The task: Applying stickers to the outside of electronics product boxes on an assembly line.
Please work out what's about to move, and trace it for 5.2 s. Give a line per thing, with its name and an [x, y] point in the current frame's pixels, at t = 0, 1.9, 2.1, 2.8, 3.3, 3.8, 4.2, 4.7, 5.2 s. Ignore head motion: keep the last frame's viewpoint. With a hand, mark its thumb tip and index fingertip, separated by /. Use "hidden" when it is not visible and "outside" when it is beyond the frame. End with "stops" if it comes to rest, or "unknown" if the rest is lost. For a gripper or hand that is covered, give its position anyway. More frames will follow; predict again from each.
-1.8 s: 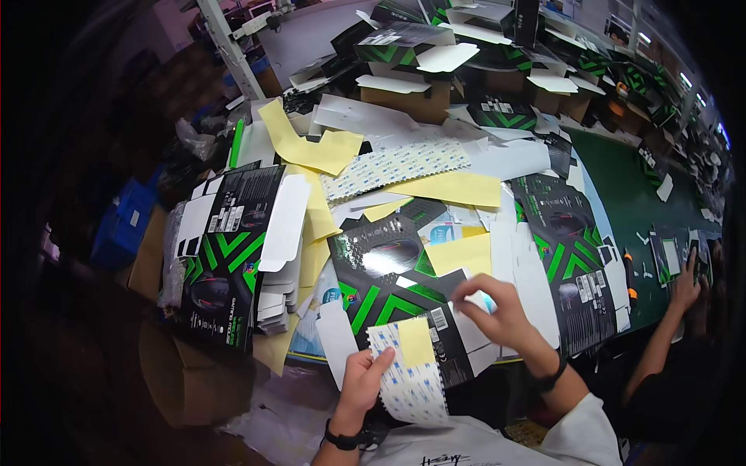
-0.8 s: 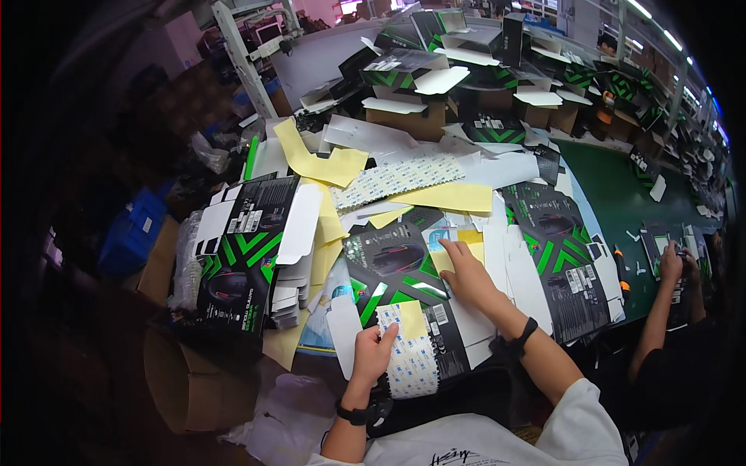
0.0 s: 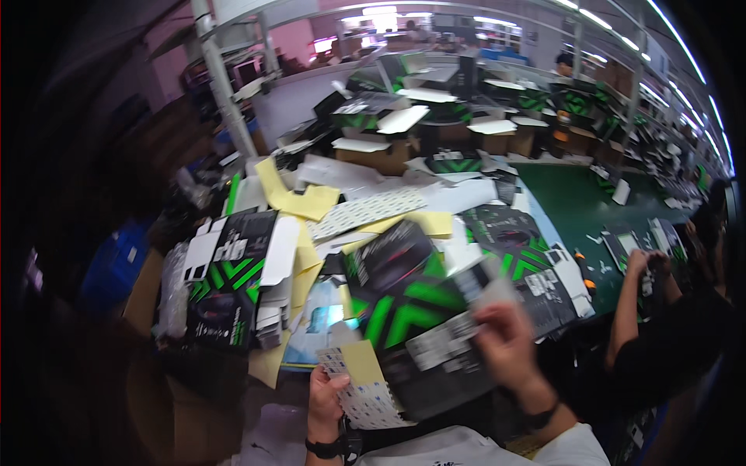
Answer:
sticker sheet with yellow backing: [361, 387] [425, 383] [415, 385] [401, 383] [393, 440] [388, 424] [374, 421] stops
flat black and green mouse box: [417, 317] [514, 267] stops
white wrapping paper: [277, 435] [277, 435] [277, 435] [277, 435] [277, 435] [269, 443] [258, 438] [236, 426] [236, 426]
left hand: [344, 376]/[347, 355] [377, 413]/[378, 414] [365, 418]/[365, 419] [326, 447]/[327, 448] [304, 450]/[297, 455] [328, 438]/[326, 434] [324, 452]/[328, 443] [288, 426]/[288, 425] [282, 417]/[289, 418]
right hand: [480, 333]/[484, 310] [424, 395]/[424, 395] [414, 396]/[415, 398] [401, 399]/[405, 396] [398, 440]/[409, 441] [395, 433]/[400, 434] [380, 429]/[382, 430] [385, 434]/[384, 433] [380, 436]/[379, 432]

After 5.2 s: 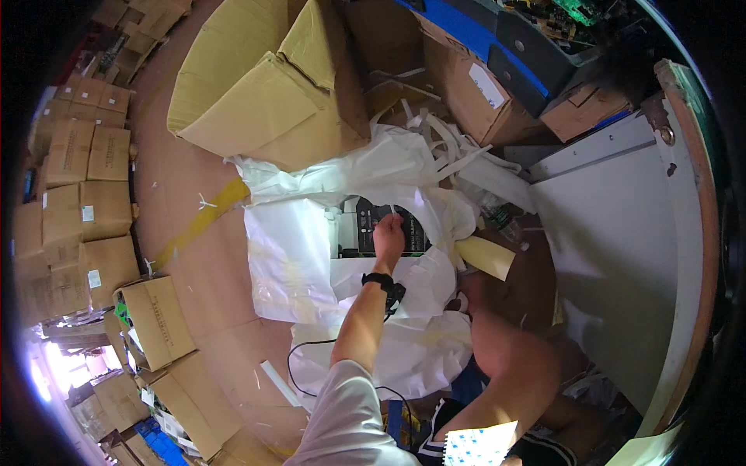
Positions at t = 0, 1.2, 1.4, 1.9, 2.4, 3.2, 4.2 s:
sticker sheet with yellow backing: [480, 446] [481, 435] [485, 434] [483, 435] [491, 432] outside hidden
stack of flat black boxes with white windows: [379, 230] [372, 230] [370, 233] [369, 229] [354, 254] hidden hidden
left hand: [394, 215]/[397, 221] [366, 239]/[363, 236] [373, 237]/[364, 236] [376, 230]/[371, 225] [359, 259]/[349, 242] [271, 398]/[236, 378] unknown
right hand: outside/[473, 463] outside/[475, 458] [475, 465]/[475, 459] outside/[472, 459] [481, 462]/[479, 459] outside unknown

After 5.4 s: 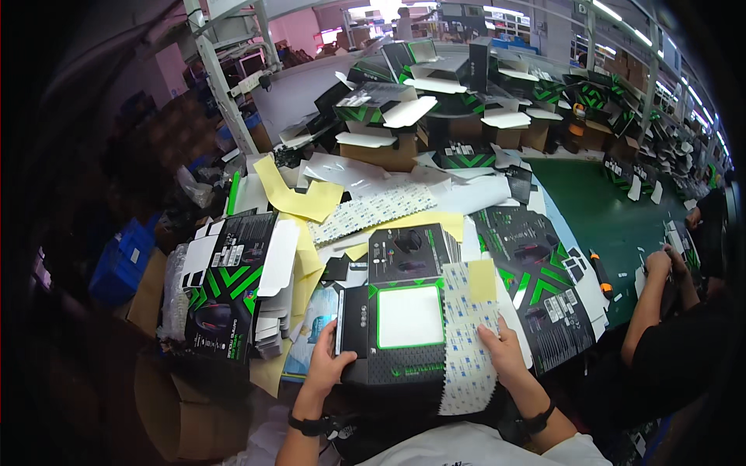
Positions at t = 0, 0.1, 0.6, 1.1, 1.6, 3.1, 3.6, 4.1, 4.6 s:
sticker sheet with yellow backing: [470, 336] [465, 334] [478, 392] [489, 376] [476, 304] [489, 336] [482, 343] [476, 348] [476, 350]
stack of flat black boxes with white windows: [408, 305] [406, 305] [403, 376] [399, 378] [397, 291] stops
left hand: [354, 352]/[339, 319] [354, 352]/[339, 321] [358, 405]/[357, 400] [349, 404]/[328, 386] [347, 310]/[339, 303] [357, 386]/[347, 355] [374, 380]/[352, 346] [383, 404]/[360, 363] [376, 408]/[356, 359]
right hand: [480, 326]/[480, 312] [476, 332]/[481, 314] [489, 395]/[484, 394] [499, 376]/[498, 359] [483, 302]/[481, 288] [494, 361]/[481, 358] [485, 366]/[473, 363] [483, 372]/[469, 369] [482, 375]/[468, 372]

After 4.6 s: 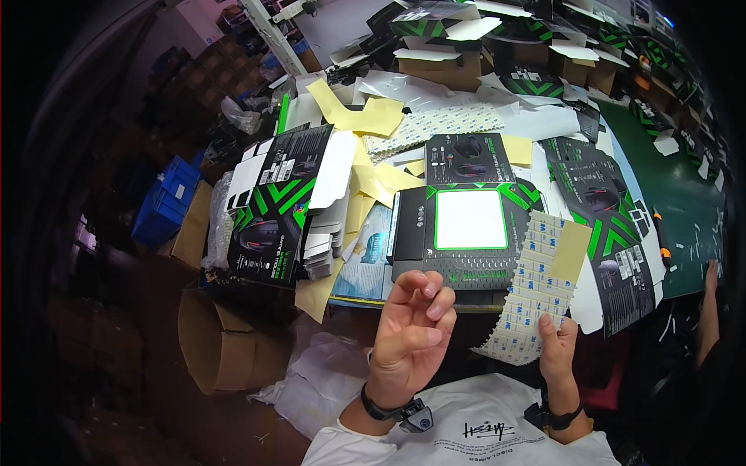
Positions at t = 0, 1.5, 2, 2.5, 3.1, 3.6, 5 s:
sticker sheet with yellow backing: [541, 288] [536, 291] [535, 290] [532, 289] [531, 290] [529, 287] [480, 328]
right hand: [544, 317]/[529, 311] [540, 321]/[524, 316] [539, 319]/[523, 316] [536, 319]/[520, 316] [535, 317]/[520, 315] [531, 316]/[517, 314] [498, 340]/[496, 338]

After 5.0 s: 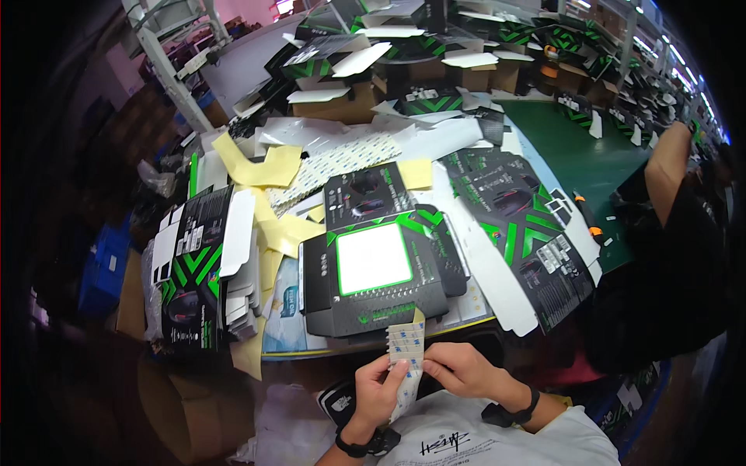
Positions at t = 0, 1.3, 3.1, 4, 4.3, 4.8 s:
sticker sheet with yellow backing: [406, 359] [375, 300] [354, 296] [399, 334] [393, 341] [380, 290]
left hand: [405, 364]/[413, 356] [359, 292]/[366, 285] [329, 282]/[334, 279] [392, 333]/[401, 330] [381, 333]/[399, 330] [360, 285]/[368, 284]
right hand: [426, 367]/[425, 364] [450, 284]/[456, 289] unknown

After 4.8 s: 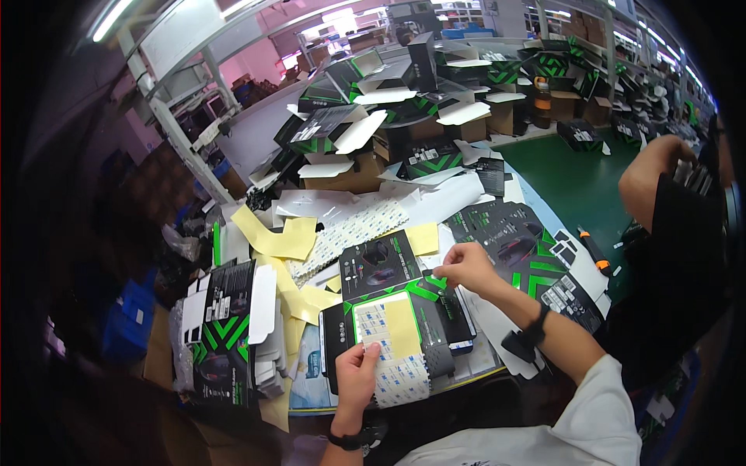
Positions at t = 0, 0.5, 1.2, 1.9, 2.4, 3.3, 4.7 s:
sticker sheet with yellow backing: [393, 352] [387, 353] [399, 370] [354, 426] [353, 420] [363, 414] [387, 441]
left hand: [374, 348]/[382, 347] [370, 351]/[376, 348] [381, 367]/[393, 364] [318, 414]/[325, 397] [319, 407]/[328, 389] [322, 405]/[331, 388] [372, 422]/[367, 419]
right hand: [436, 271]/[445, 271] [424, 272]/[433, 272] [436, 389]/[403, 385] [358, 384]/[361, 375] [362, 387]/[359, 374] [360, 374]/[361, 361] [364, 378]/[361, 373]

